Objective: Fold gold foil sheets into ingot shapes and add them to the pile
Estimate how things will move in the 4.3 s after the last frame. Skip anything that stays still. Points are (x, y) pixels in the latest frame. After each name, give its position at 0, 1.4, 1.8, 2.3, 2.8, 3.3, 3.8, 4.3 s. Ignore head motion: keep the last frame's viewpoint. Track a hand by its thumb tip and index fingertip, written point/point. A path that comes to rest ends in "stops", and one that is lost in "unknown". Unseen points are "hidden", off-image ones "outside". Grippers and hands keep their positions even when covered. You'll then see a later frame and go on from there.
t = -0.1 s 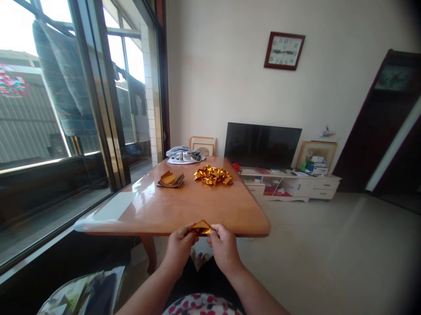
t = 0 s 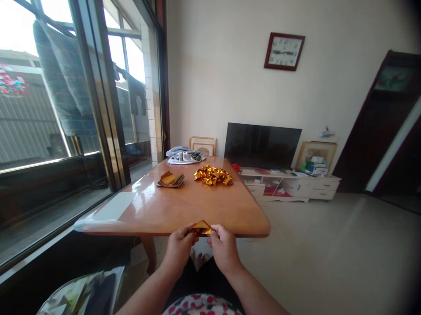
folded gold foil piece: (202, 228) (201, 229) (198, 221) (202, 223) (201, 224) (203, 229) (203, 234) (197, 240)
left hand: (198, 232)/(201, 226) (196, 233)/(200, 228) (194, 227)/(196, 219) (195, 227)/(197, 221) (197, 229)/(199, 220) (196, 233)/(202, 227) (195, 231)/(196, 240) (191, 227)/(192, 242)
right hand: (212, 231)/(208, 229) (212, 232)/(207, 234) (209, 233)/(206, 224) (213, 230)/(210, 226) (212, 229)/(207, 229) (214, 231)/(212, 231) (213, 229)/(212, 239) (209, 239)/(205, 242)

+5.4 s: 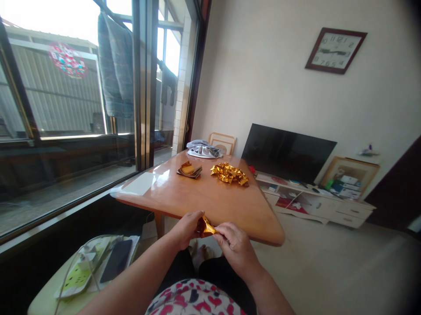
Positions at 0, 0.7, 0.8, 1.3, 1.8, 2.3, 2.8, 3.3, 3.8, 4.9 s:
folded gold foil piece: (207, 227) (209, 222) (209, 222) (211, 220) (212, 219) (214, 219) (211, 213) (213, 216) (214, 212) (215, 217)
left hand: (206, 212)/(209, 221) (205, 211)/(212, 216) (205, 210)/(211, 215) (208, 209)/(214, 213) (206, 207)/(214, 210) (206, 204)/(215, 207) (204, 201)/(211, 202) (209, 205)/(213, 207) (218, 217)/(218, 209) (215, 218)/(217, 206)
right hand: (218, 235)/(213, 233) (218, 232)/(214, 230) (219, 231)/(215, 230) (222, 231)/(218, 227) (225, 232)/(220, 225) (226, 233)/(219, 224) (229, 226)/(226, 227) (226, 226)/(223, 223) (227, 225)/(224, 224) (227, 226)/(224, 228)

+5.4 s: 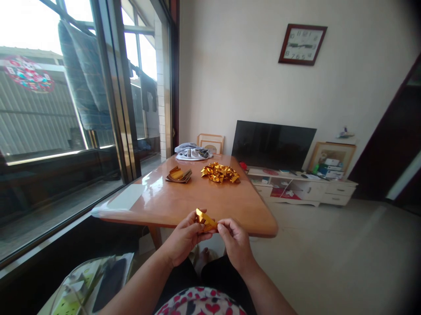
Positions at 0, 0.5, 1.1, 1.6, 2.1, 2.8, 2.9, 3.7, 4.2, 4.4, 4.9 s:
folded gold foil piece: (206, 220) (206, 220) (210, 218) (210, 224) (209, 225) (209, 230) (210, 231) (211, 231) (211, 228) (211, 229) (211, 235)
left hand: (206, 226)/(206, 211) (204, 223)/(208, 214) (200, 217)/(206, 211) (197, 213)/(203, 210) (198, 215)/(203, 215) (201, 227)/(202, 229) (201, 231)/(204, 231) (201, 229)/(200, 232) (200, 222)/(203, 226) (200, 219)/(202, 228) (201, 228)/(201, 231)

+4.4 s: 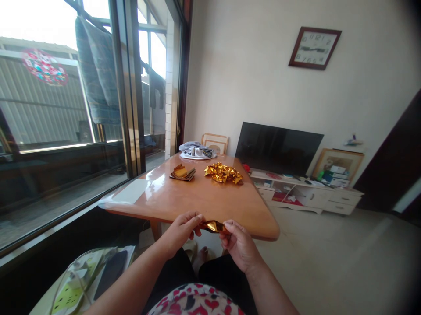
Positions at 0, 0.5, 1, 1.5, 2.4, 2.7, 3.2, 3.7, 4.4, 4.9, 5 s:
folded gold foil piece: (213, 227) (213, 233) (213, 233) (211, 231) (208, 219) (211, 220) (212, 221) (212, 221) stops
left hand: (203, 217)/(205, 225) (205, 225)/(204, 228) (204, 229)/(206, 228) (211, 234)/(213, 219) (203, 212)/(203, 209) (205, 219)/(207, 212) (207, 225)/(211, 214) (207, 229)/(214, 220) (204, 229)/(209, 221) stops
right hand: (227, 225)/(225, 227) (227, 227)/(224, 228) (227, 229)/(224, 230) (224, 230)/(221, 231) (217, 226)/(217, 215) (217, 225)/(216, 214) (218, 229)/(214, 213) (220, 230)/(214, 216) (219, 227)/(215, 221) stops

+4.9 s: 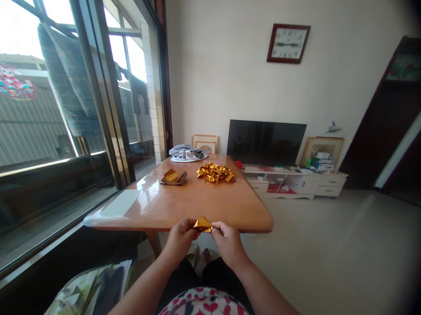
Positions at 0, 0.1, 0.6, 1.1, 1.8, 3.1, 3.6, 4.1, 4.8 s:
folded gold foil piece: (203, 224) (203, 224) (203, 225) (201, 225) (199, 227) (206, 201) (205, 189) (206, 181) (202, 178)
left hand: (197, 232)/(202, 225) (197, 232)/(202, 225) (205, 229)/(201, 220) (204, 227)/(201, 222) (202, 227)/(198, 222) (207, 199)/(209, 200) (200, 184)/(203, 190) (201, 173)/(205, 180) (199, 176)/(201, 178)
right hand: (213, 229)/(209, 227) (212, 229)/(209, 226) (211, 231)/(209, 226) (211, 230)/(207, 228) (213, 230)/(208, 233) (216, 196)/(213, 203) (216, 185)/(214, 187) (211, 179)/(212, 181) (208, 177)/(208, 180)

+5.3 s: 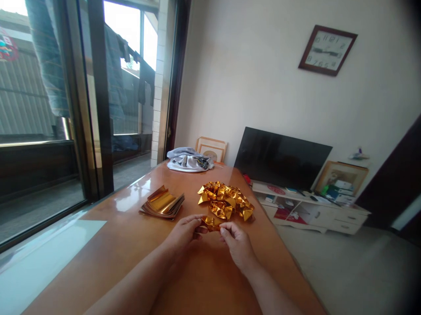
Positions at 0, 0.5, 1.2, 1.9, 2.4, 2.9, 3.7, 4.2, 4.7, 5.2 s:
left hand: (204, 221)/(208, 219) (206, 222)/(209, 221) (203, 233)/(208, 224) (201, 236)/(212, 226) (205, 233)/(214, 226) (212, 224)/(218, 222) (212, 225)/(214, 226) (210, 225)/(212, 227) (208, 223)/(212, 226) (201, 214)/(209, 221)
right hand: (221, 229)/(220, 229) (220, 232)/(218, 232) (219, 236)/(215, 227) (220, 237)/(215, 228) (221, 237)/(217, 231) (223, 234)/(219, 227) (223, 236)/(216, 230) (220, 236)/(216, 234) (220, 238)/(216, 234) (222, 231)/(222, 231)

